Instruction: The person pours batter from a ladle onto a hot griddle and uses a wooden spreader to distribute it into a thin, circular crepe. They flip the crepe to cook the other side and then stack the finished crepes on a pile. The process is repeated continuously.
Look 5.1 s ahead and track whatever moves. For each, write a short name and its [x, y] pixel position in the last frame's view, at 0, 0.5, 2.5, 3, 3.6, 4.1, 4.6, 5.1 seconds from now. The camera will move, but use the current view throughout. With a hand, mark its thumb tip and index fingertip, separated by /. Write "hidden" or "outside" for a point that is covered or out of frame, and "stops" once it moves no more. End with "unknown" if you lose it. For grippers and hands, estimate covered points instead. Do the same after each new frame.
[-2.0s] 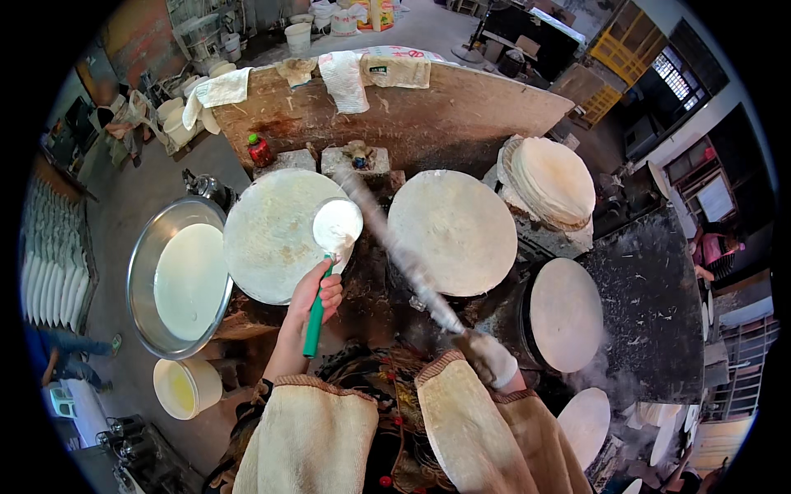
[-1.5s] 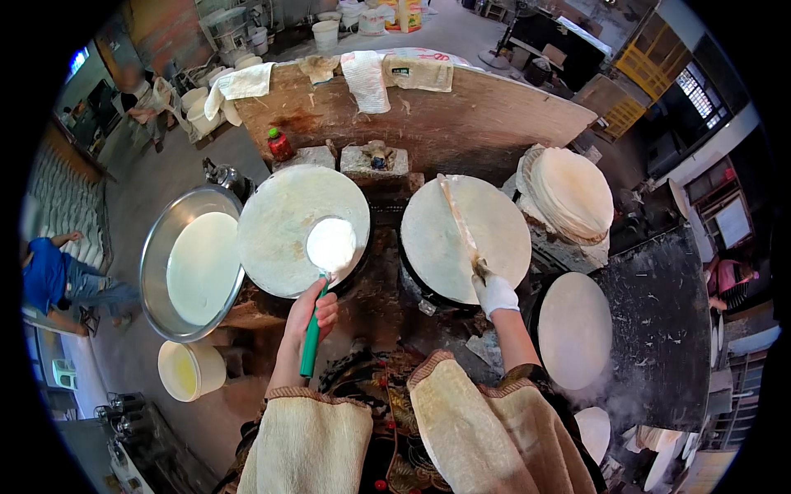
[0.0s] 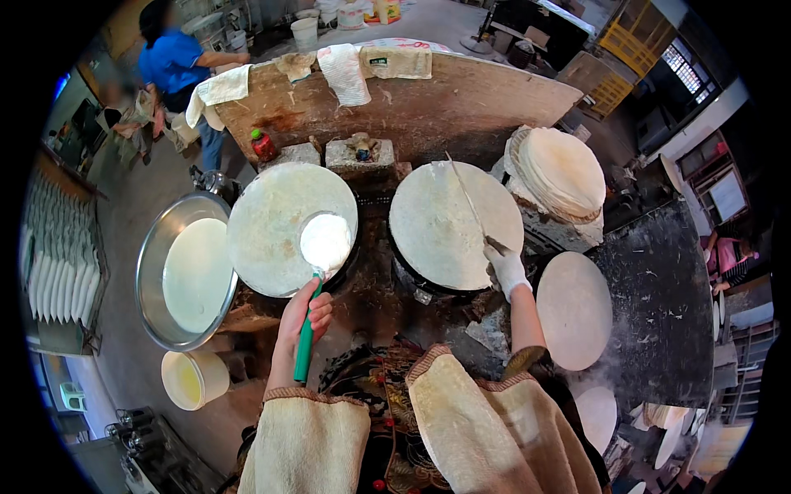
metal ladle with green handle: [324, 253] [313, 258] [265, 232] [320, 276] [247, 296] [228, 333] [235, 367] [213, 336]
long wooden spreader: [472, 210] [460, 210] [469, 234] [263, 280] [227, 324] [222, 363] [232, 398] [206, 366]
thin round crepe: [290, 228] [290, 228] [290, 228] [290, 228] [290, 228] [290, 228] [288, 236] [272, 204]
left hand: [314, 278]/[319, 284] [305, 283]/[312, 288] [268, 277]/[284, 264] [306, 308]/[307, 320] [256, 327]/[255, 345] [244, 358]/[247, 374] [255, 396]/[259, 414] [227, 369]/[229, 380]
right hand: [484, 253]/[483, 247] [468, 257]/[474, 245] [479, 265]/[471, 274] [323, 325]/[319, 302] [436, 298]/[438, 296] [386, 273]/[398, 270] [301, 175]/[308, 157] [317, 145]/[330, 139]

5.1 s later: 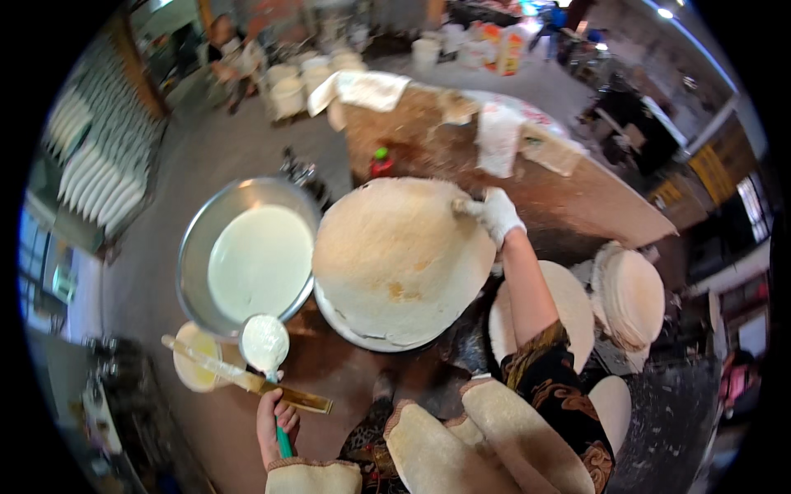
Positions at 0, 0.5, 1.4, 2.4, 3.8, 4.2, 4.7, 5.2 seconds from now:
metal ladle with green handle: [266, 353] [356, 291] [428, 292] [283, 272] [126, 154] [214, 223] [353, 232] [440, 272]
long wooden spreader: [247, 380] [323, 311] [402, 311] [287, 245] [207, 168] [320, 276] [443, 339] [441, 333]
thin round crepe: [403, 261] [617, 295] [638, 293] [631, 291] stops
left hand: [271, 391]/[270, 404] [347, 329]/[342, 341] [409, 327]/[405, 347] [282, 292]/[295, 306] [135, 174]/[138, 179] [207, 243]/[212, 245] [330, 251]/[312, 265] [425, 283]/[423, 287]
right hand: [451, 205]/[460, 201] [662, 273]/[666, 276] [621, 320]/[621, 316] [329, 304]/[331, 291] [255, 213]/[254, 221] [368, 326]/[371, 326] [451, 407]/[457, 396] [424, 378]/[418, 372]

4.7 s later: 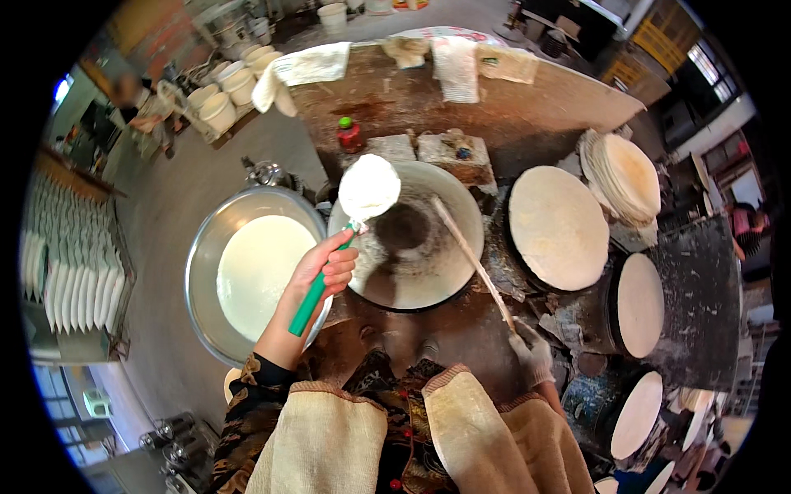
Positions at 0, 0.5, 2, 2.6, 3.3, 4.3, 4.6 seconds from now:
metal ladle with green handle: [365, 203] [452, 210] [344, 206] [325, 246] [370, 303] [270, 328] [276, 337]
long wooden spreader: [480, 272] [473, 267] [398, 237] [434, 211] [385, 238] [407, 242] [407, 262]
left hand: [349, 230]/[338, 251] [442, 226]/[440, 230] [326, 238]/[329, 216] [321, 282]/[313, 263] [356, 343]/[351, 322] [273, 344]/[280, 352] [278, 350]/[285, 360]
right hand: [511, 333]/[511, 320] [475, 315]/[467, 312] [425, 281]/[425, 278] [463, 229]/[462, 234] [447, 233]/[446, 233] [464, 216]/[462, 215] [480, 234]/[479, 232]

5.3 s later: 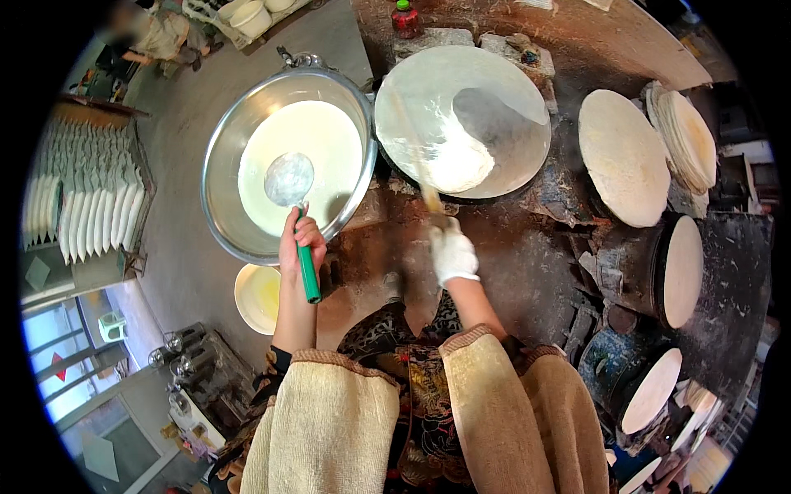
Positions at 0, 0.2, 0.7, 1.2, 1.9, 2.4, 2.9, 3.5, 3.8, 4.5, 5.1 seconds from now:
metal ladle with green handle: [292, 189] [275, 203] [284, 181] [301, 158] [353, 151] [369, 149] [399, 161] [404, 113] [429, 102] [402, 89] [469, 165]
long wooden spreader: [417, 161] [474, 170] [477, 172] [486, 166] [502, 153] [517, 136] [513, 163] [485, 138] [469, 144] [493, 163] [487, 235]
left hand: [295, 205]/[300, 208] [281, 216]/[289, 215] [288, 202]/[293, 203] [298, 185]/[308, 182] [339, 181]/[355, 177] [356, 184]/[369, 182] [384, 188]/[397, 193] [395, 128]/[398, 141] [428, 125]/[430, 131] [401, 114]/[410, 120] [442, 178]/[454, 188]
right hand: [440, 229]/[451, 224] [487, 242]/[497, 242] [485, 233]/[495, 232] [498, 231]/[504, 232] [522, 214]/[527, 211] [511, 182]/[522, 171] [501, 200]/[499, 197] [508, 179]/[505, 171] [455, 209]/[463, 196] [483, 191]/[487, 181] [485, 286]/[486, 271]

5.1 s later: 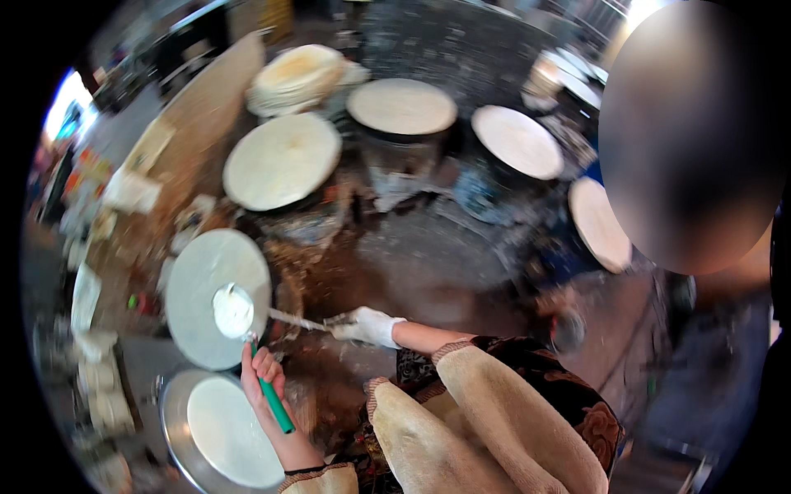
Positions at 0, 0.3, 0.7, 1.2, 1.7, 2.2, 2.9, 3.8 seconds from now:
metal ladle with green handle: [237, 321] [322, 280] [365, 183] [433, 200] [446, 193] [388, 195] [262, 210] [238, 199]
long wooden spreader: [297, 321] [306, 282] [358, 252] [425, 222] [440, 217] [384, 221] [270, 234] [256, 217]
thin round crepe: [599, 224] [599, 224] [599, 224] [605, 227] [618, 197] [581, 152] [337, 39] [303, 77]
left hand: [243, 343]/[250, 338] [318, 307]/[327, 330] [378, 254]/[374, 228] [427, 217]/[437, 216] [443, 214]/[448, 214] [390, 216]/[396, 216] [279, 230]/[279, 227] [256, 209]/[255, 211]
right hand: [335, 334]/[332, 326] [360, 325]/[354, 306] [509, 263]/[507, 256] [595, 270]/[596, 266] [635, 224]/[636, 221] [587, 146]/[590, 146] [355, 15]/[363, 16] [338, 88]/[341, 88]

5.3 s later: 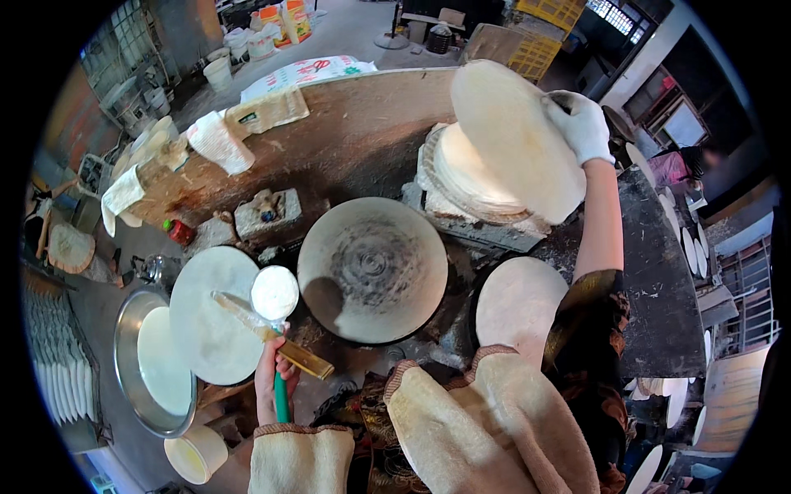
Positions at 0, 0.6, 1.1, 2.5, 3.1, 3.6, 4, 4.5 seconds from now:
metal ladle with green handle: [276, 303] [279, 294] [249, 310] [99, 355] [80, 372] [81, 369] [112, 378] [129, 304]
long wooden spreader: [272, 337] [277, 331] [253, 341] [135, 375] [92, 353] [146, 345] [167, 360] [279, 324]
thin round crepe: [517, 142] [491, 160] [471, 167] stops
left hand: [277, 341]/[282, 330] [282, 332]/[286, 323] [268, 341]/[271, 339] [110, 370]/[114, 372] [87, 382]/[90, 387] [91, 396]/[93, 388] [116, 396]/[119, 398] [133, 338]/[140, 334]
right hand: [535, 105]/[539, 100] [499, 200]/[498, 195] [351, 298]/[341, 279] [161, 395]/[168, 399] [118, 358]/[127, 361] [179, 350]/[190, 356] [195, 363]/[203, 365] [331, 376]/[330, 355]

